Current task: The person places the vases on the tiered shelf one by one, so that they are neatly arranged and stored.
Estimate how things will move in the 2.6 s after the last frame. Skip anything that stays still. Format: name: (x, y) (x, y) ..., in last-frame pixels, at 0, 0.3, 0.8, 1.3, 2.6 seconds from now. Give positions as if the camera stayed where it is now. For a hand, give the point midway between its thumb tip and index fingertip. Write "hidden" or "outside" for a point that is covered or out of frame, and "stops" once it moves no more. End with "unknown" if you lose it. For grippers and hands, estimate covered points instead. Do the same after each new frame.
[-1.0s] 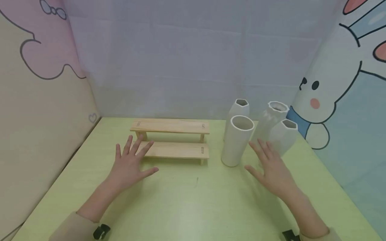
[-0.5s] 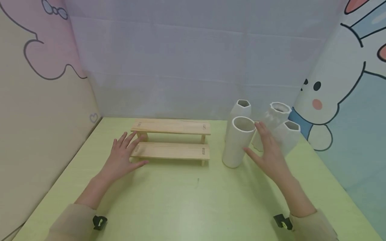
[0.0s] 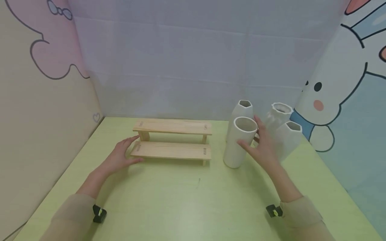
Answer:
white cylindrical vase: (239, 142) (239, 142) (239, 142) (238, 141) (205, 119)
right hand: (246, 129) (245, 128) (244, 128) (242, 126) (206, 101)

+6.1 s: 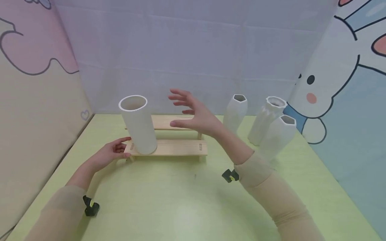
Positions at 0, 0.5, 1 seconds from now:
right hand: (169, 106) (204, 111) (249, 111)

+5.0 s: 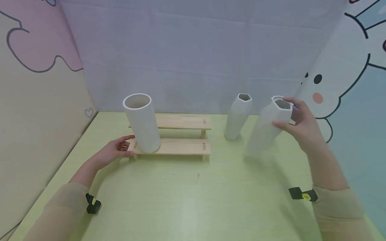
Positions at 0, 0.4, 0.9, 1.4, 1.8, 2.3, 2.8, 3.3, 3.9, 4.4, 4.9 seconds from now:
white faceted vase: (269, 129) (259, 121) (245, 114) (229, 112) (214, 113) (200, 117) (193, 122) stops
right hand: (278, 111) (267, 103) (251, 95) (232, 92) (217, 95) (201, 99) (192, 105) (190, 106) (191, 106) (197, 105) (218, 99)

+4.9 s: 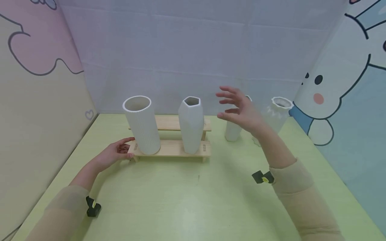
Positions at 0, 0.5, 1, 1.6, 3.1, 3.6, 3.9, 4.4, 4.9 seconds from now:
white faceted vase: (236, 124) (236, 124) (236, 124) (236, 124) (236, 124) (237, 117) (236, 117) (234, 117) (233, 114)
right hand: (217, 101) (238, 99) (249, 100) (249, 102) (242, 102) (242, 102) (242, 102) (241, 101) (240, 96)

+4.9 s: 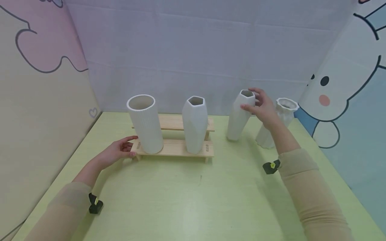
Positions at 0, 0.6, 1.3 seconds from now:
white faceted vase: (241, 115) (239, 106) (232, 93)
right hand: (244, 96) (243, 86) (235, 72)

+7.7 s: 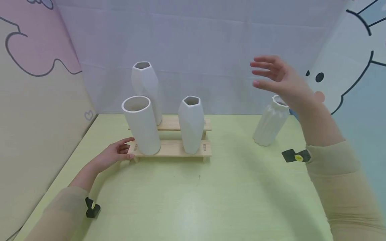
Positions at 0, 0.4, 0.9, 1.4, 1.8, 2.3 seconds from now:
right hand: (253, 72) (273, 76) (284, 85) (285, 94) (283, 99) (282, 101)

